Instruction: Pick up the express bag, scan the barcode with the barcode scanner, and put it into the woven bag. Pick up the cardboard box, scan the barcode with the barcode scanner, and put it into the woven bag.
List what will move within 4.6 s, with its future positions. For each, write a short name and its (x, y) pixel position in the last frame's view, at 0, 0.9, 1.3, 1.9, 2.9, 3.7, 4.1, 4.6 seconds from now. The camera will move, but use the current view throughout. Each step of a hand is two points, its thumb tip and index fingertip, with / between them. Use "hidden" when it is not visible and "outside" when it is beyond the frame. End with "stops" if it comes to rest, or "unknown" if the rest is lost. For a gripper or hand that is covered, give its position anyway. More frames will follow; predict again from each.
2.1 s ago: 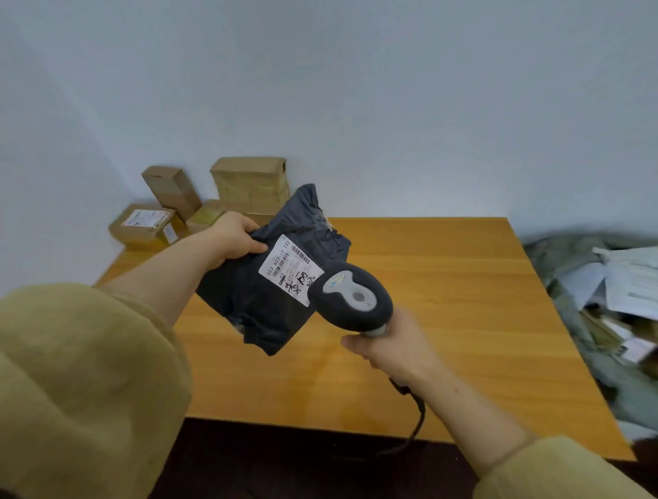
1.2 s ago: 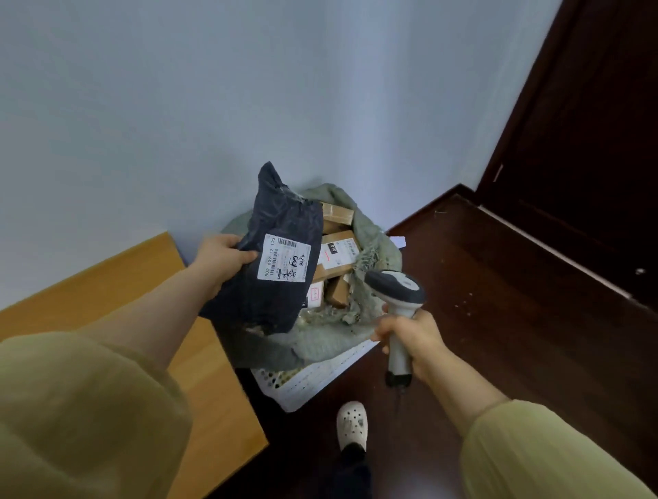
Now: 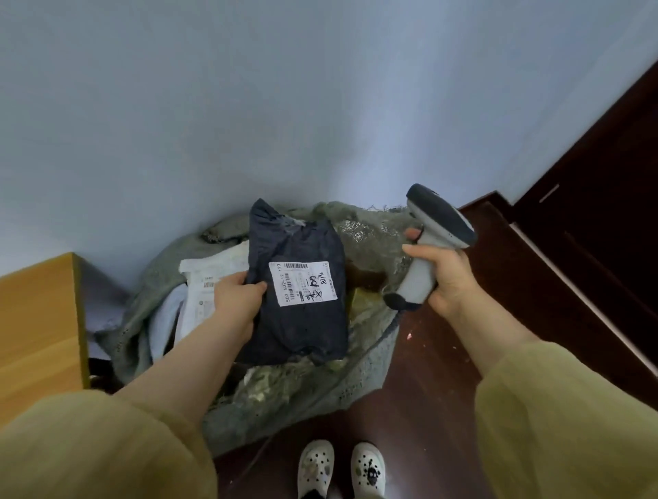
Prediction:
dark gray express bag: (296, 288) (332, 278) (330, 287) (302, 437) hidden hidden hidden hidden
gray and black barcode scanner: (432, 239) (429, 277) (412, 297) outside hidden outside outside outside
gray-green woven bag: (267, 329) (259, 315) (256, 329) hidden hidden hidden hidden hidden
left hand: (264, 285)/(267, 275) (348, 330)/(352, 308) (335, 325)/(344, 304) outside/(182, 430) unknown
right hand: (400, 252)/(409, 233) (396, 291)/(394, 264) (379, 311)/(385, 289) outside unknown

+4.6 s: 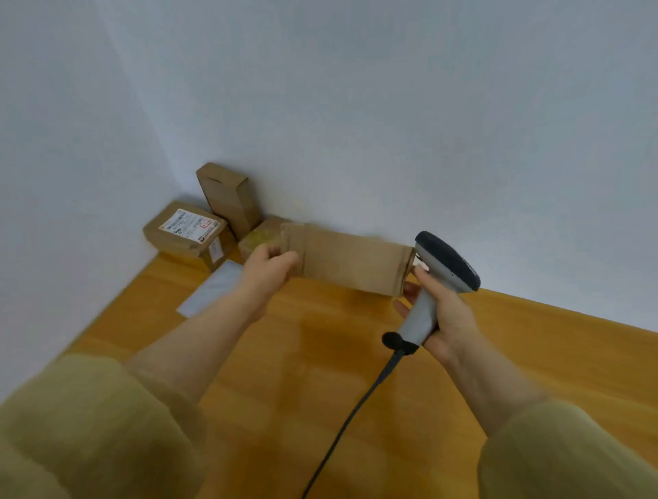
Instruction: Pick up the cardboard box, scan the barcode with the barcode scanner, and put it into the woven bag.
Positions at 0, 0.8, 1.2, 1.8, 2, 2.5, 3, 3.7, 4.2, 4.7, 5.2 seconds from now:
gray and black barcode scanner: (436, 285) (493, 472) (474, 443) outside outside outside outside outside outside outside outside
brown cardboard box with red-bordered sticker: (347, 259) (361, 420) (364, 419) (397, 466) (391, 458) (391, 466) (395, 483) (435, 472) outside outside (457, 457)
left hand: (295, 257)/(292, 253) (323, 461)/(293, 456) (320, 450)/(283, 394) (356, 496)/(326, 458) (345, 462)/(315, 426) (367, 493)/(398, 414) outside/(386, 465) (453, 486)/(433, 431) outside/(506, 478) outside/(497, 467) outside/(518, 429)
right hand: (408, 273)/(410, 275) (463, 463)/(460, 454) (444, 436)/(440, 424) outside/(491, 490) outside/(489, 482) outside outside outside outside outside outside

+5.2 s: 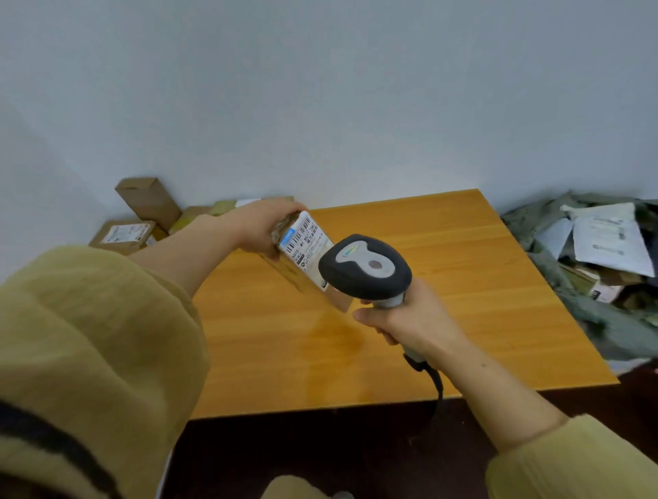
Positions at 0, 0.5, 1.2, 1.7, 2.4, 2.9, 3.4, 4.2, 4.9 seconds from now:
gray and black barcode scanner: (370, 280) (413, 289) outside outside outside outside outside outside outside
brown cardboard box with red-bordered sticker: (306, 257) (328, 259) (591, 272) outside outside outside outside outside outside
gray-green woven bag: (591, 273) (591, 273) (591, 273) (591, 273) (591, 273) outside (651, 261) (610, 271) (616, 255)
left hand: (279, 259)/(305, 212) (292, 249)/(320, 200) (536, 237)/(496, 231) outside/(623, 205) outside/(652, 190) outside outside (624, 338)/(604, 310) (599, 225)/(607, 226)
right hand: (355, 312)/(365, 310) (396, 322)/(418, 326) (644, 352)/(648, 347) outside outside outside outside outside outside

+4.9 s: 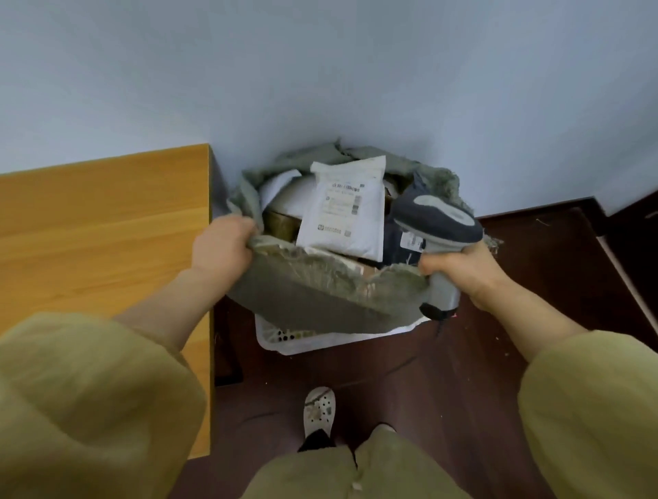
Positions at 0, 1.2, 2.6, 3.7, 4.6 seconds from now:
gray and black barcode scanner: (439, 239) (427, 321) (459, 305) (451, 299) (417, 370)
brown cardboard box with red-bordered sticker: (339, 261) (339, 261) (353, 332) (338, 310) (338, 310)
gray-green woven bag: (344, 242) (343, 256) (334, 258) (338, 257) (340, 232)
left hand: (238, 236)/(248, 238) (251, 330)/(255, 305) (341, 348)/(377, 327) (348, 291)/(364, 253) (313, 355)/(305, 298)
right hand: (423, 267)/(421, 249) (412, 351)/(406, 327) (434, 329)/(435, 318) (423, 319)/(426, 304) (381, 386)/(378, 372)

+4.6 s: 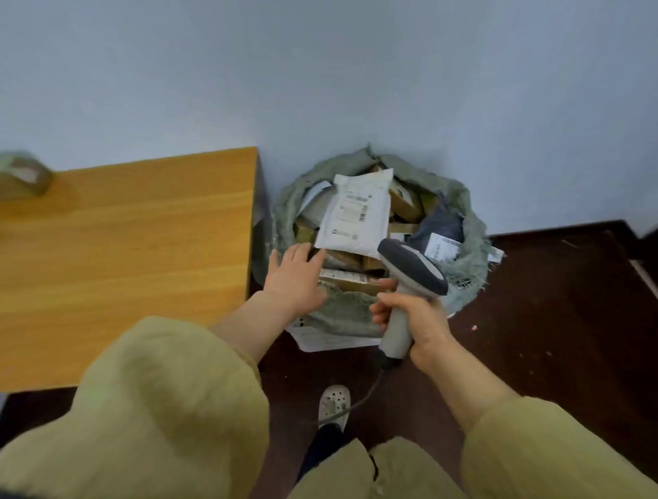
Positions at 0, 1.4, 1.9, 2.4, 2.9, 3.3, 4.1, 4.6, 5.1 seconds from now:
gray and black barcode scanner: (407, 288) outside outside outside outside (10, 162) (235, 156) (343, 228) (101, 188)
long cardboard box with yellow tape: (21, 177) (21, 177) (21, 177) outside outside outside (181, 107) (299, 179) (148, 184)
left hand: (327, 286)/(324, 244) outside outside outside outside outside/(7, 180) (255, 188)/(242, 185) (330, 227)/(324, 219) (126, 200)/(135, 190)
right hand: (378, 300)/(377, 290) outside outside outside outside outside/(3, 168) (204, 147)/(207, 159) (322, 214)/(323, 221) (80, 178)/(77, 192)

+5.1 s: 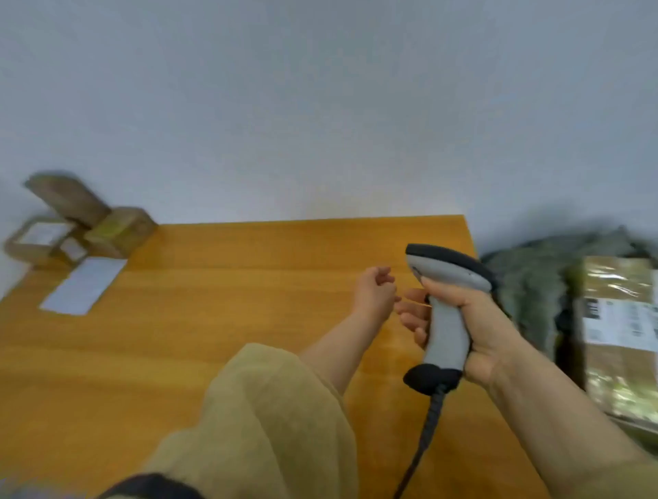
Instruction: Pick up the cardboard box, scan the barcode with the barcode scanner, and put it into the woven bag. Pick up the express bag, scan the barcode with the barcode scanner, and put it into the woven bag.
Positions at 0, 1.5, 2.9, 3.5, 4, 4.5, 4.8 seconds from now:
gray and black barcode scanner: (448, 298) (427, 304) (174, 228) (197, 228) (441, 267) outside outside
flat pale blue express bag: (83, 285) (353, 221) hidden hidden (645, 299) stops
small cardboard box with yellow tape: (120, 231) (120, 231) (120, 231) (177, 219) (383, 253) (526, 266) (579, 286)
left hand: (387, 286)/(385, 271) (330, 236)/(333, 234) (135, 238)/(115, 234) (145, 220)/(163, 230) (376, 276)/(362, 247) (535, 295)/(499, 249) (597, 314)/(556, 271)
right hand: (416, 281)/(402, 296) (380, 312)/(388, 314) (147, 238)/(151, 240) (171, 230)/(189, 230) (402, 270)/(414, 259) (621, 323)/(653, 344) outside

